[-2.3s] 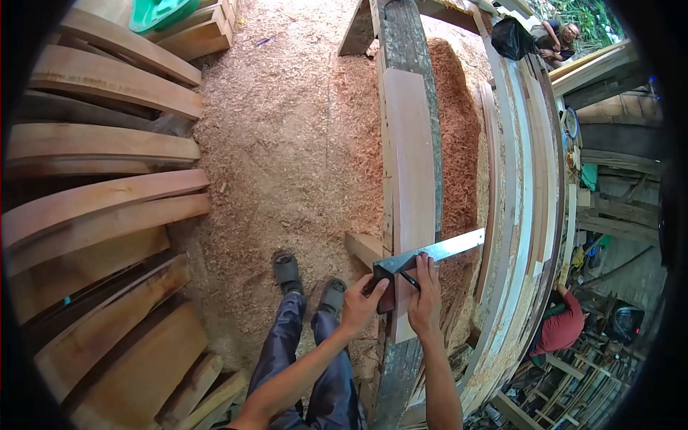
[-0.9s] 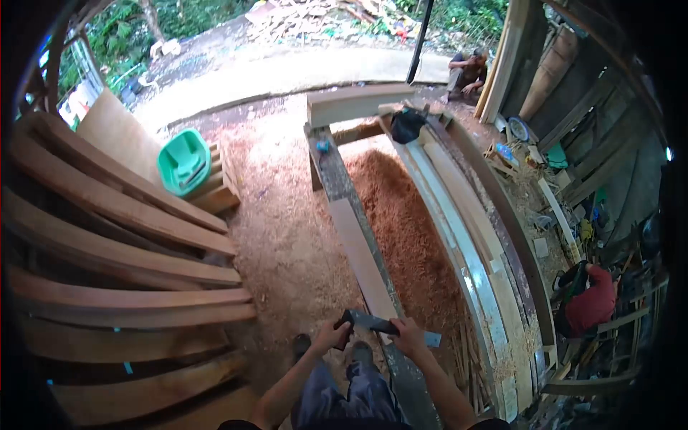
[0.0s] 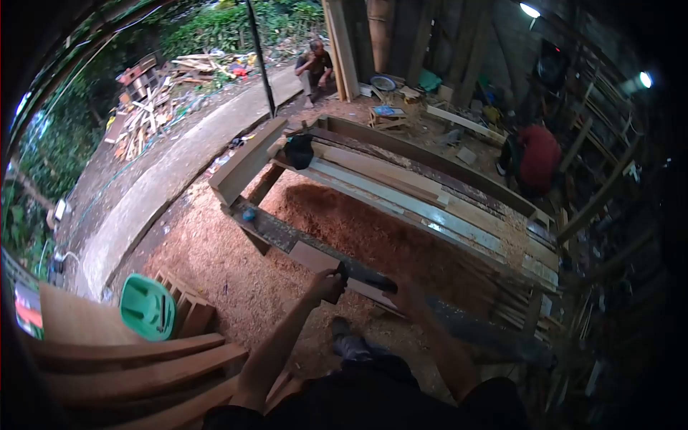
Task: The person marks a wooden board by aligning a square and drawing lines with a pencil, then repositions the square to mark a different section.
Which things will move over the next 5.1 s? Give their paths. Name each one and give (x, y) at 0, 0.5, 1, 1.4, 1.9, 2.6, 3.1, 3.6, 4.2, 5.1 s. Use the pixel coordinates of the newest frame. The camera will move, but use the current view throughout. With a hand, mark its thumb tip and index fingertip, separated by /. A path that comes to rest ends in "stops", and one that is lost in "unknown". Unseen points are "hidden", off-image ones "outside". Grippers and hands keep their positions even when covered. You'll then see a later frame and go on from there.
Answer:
metal try square with black handle: (363, 275) (353, 243) (347, 259) (325, 248) (328, 271) (337, 273) (338, 272) (345, 275) stops
black pen: hidden hidden hidden (321, 288) (313, 301) (321, 290) (323, 290) (333, 294) (328, 290) (325, 292)
left hand: (339, 273)/(343, 272) (336, 233)/(334, 228) (326, 253)/(329, 251) (308, 264)/(305, 272) (304, 280)/(304, 278) (329, 275)/(344, 267) (328, 271)/(344, 265) (338, 274)/(351, 270) stops
right hand: (383, 294)/(386, 276) (356, 257)/(365, 246) (337, 260)/(347, 257) (313, 283)/(319, 287) (308, 286)/(304, 290) (322, 282)/(321, 282) (325, 281)/(324, 281) (333, 284)/(331, 284) stops

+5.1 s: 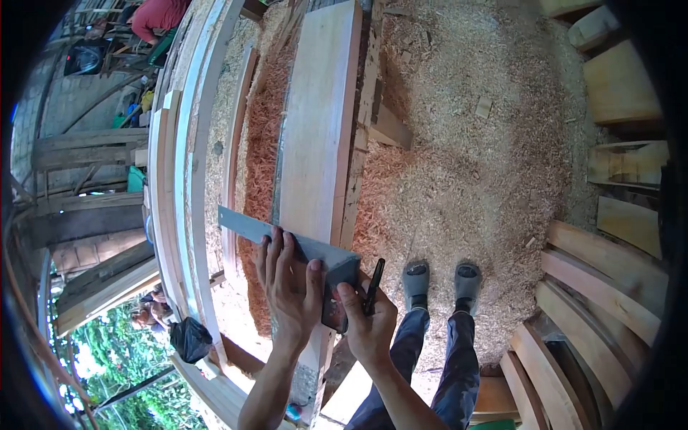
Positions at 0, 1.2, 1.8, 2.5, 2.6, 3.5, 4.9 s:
metal try square with black handle: (303, 248) (306, 260) (302, 235) (299, 206) stops
black pen: (374, 285) (373, 297) (380, 270) (385, 232) (386, 233) (384, 240) (388, 243)
left hand: (314, 262)/(288, 235) (312, 272)/(292, 251) (312, 253)/(288, 226) (313, 224)/(287, 198) (309, 224)/(288, 198) (318, 226)/(289, 200) (307, 219)/(287, 199)
right hand: (343, 285)/(343, 279) (344, 298)/(344, 293) (346, 275)/(346, 265) (346, 239)/(344, 237) (346, 240)/(344, 237) (348, 243)/(347, 243) (344, 250)/(351, 236)

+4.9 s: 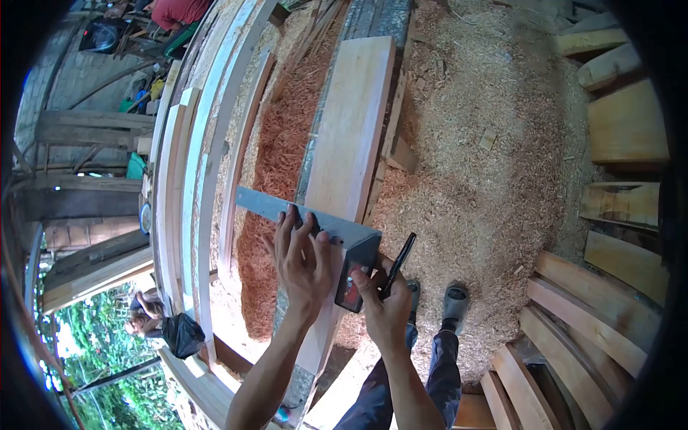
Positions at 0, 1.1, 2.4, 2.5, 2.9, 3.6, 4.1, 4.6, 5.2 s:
metal try square with black handle: (323, 224) (290, 216) (293, 218) (292, 218) (292, 219) (293, 219) (294, 218) (301, 219) (301, 252)
black pen: (398, 264) (335, 188) (314, 193) (315, 192) (317, 194) (312, 198) (363, 225) (404, 242) (386, 302)
left hand: (326, 237)/(308, 216) (331, 242)/(309, 218) (331, 243)/(309, 217) (330, 242)/(308, 218) (330, 242)/(308, 218) (331, 242)/(308, 216) (333, 242)/(308, 218) (333, 240)/(310, 218) (312, 258)/(285, 246)
right hand: (359, 268)/(364, 256) (302, 198)/(315, 192) (298, 208)/(296, 198) (298, 207)/(297, 198) (300, 207)/(297, 199) (298, 210)/(292, 201) (341, 229)/(327, 217) (369, 238)/(379, 231) (360, 282)/(366, 279)

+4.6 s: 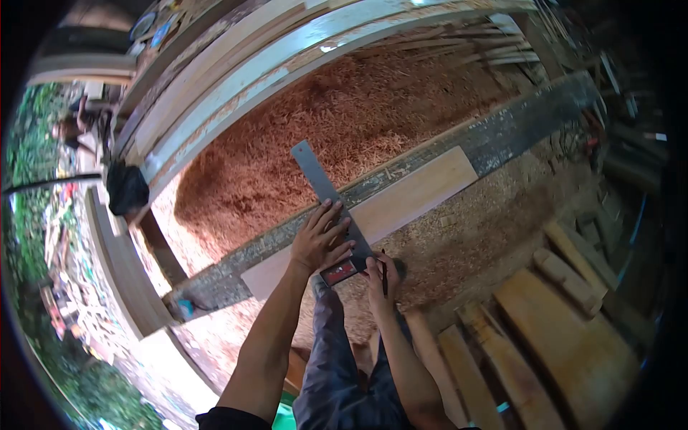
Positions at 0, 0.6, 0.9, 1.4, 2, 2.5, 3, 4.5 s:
metal try square with black handle: (338, 212) (323, 233) (316, 244) (306, 261) (299, 263) (334, 244) (332, 250) (337, 240)
black pen: (384, 274) (346, 290) (333, 298) (322, 310) (319, 310) (346, 294) (338, 299) (348, 289)
left hand: (351, 244)/(348, 222) (330, 243)/(319, 224) (315, 245)/(288, 220) (300, 260)/(291, 238) (281, 260)/(284, 243) (331, 250)/(322, 217) (331, 250)/(315, 222) (339, 248)/(316, 212)
right hand: (371, 260)/(373, 254) (342, 272)/(343, 270) (330, 281)/(331, 277) (318, 296)/(321, 290) (315, 297)/(315, 291) (346, 277)/(345, 275) (340, 285)/(340, 278) (351, 275)/(352, 265)

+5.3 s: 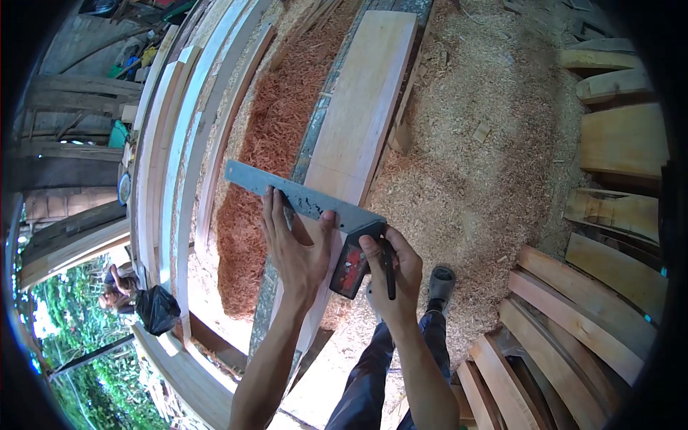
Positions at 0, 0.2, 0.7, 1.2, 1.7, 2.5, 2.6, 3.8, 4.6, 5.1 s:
metal try square with black handle: (316, 204) (310, 203) (304, 203) (300, 201) (283, 192) (279, 192) (279, 192) (308, 201) (321, 211) (322, 209)
black pen: (388, 267) (390, 286) (385, 286) (456, 263) (358, 187) (333, 181) (336, 181) (405, 253) (401, 257) (399, 256)
right hand: (363, 240)/(367, 228) (353, 265)/(362, 242) (350, 268)/(356, 254) (445, 241)/(428, 225) (323, 191)/(327, 181) (305, 185)/(307, 179) (308, 186)/(310, 180) (366, 238)/(382, 218) stops

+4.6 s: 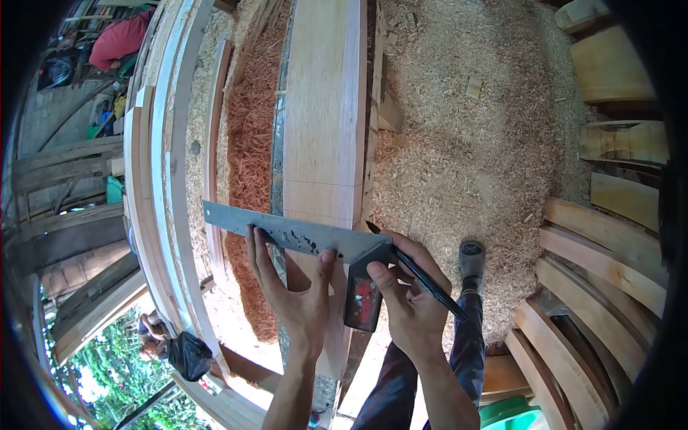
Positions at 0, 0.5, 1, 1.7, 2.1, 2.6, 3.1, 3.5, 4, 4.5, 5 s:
metal try square with black handle: (310, 238) (308, 237) (308, 236) (307, 237) (304, 236) (282, 233) (282, 234) (281, 235) (288, 230) (288, 230) (300, 264)
black pen: (419, 272) (417, 271) (419, 272) (419, 271) (419, 271) (396, 227) (383, 225) (403, 220) (397, 273) (395, 268) (390, 289)
right hand: (371, 267)/(384, 235) (371, 265)/(384, 233) (368, 267)/(385, 231) (369, 266)/(383, 234) (375, 264)/(386, 232) (350, 228)/(352, 220) (339, 226)/(343, 218) (364, 224)/(374, 230) (365, 291)/(376, 282) (353, 294)/(364, 291) (356, 311)/(370, 298)

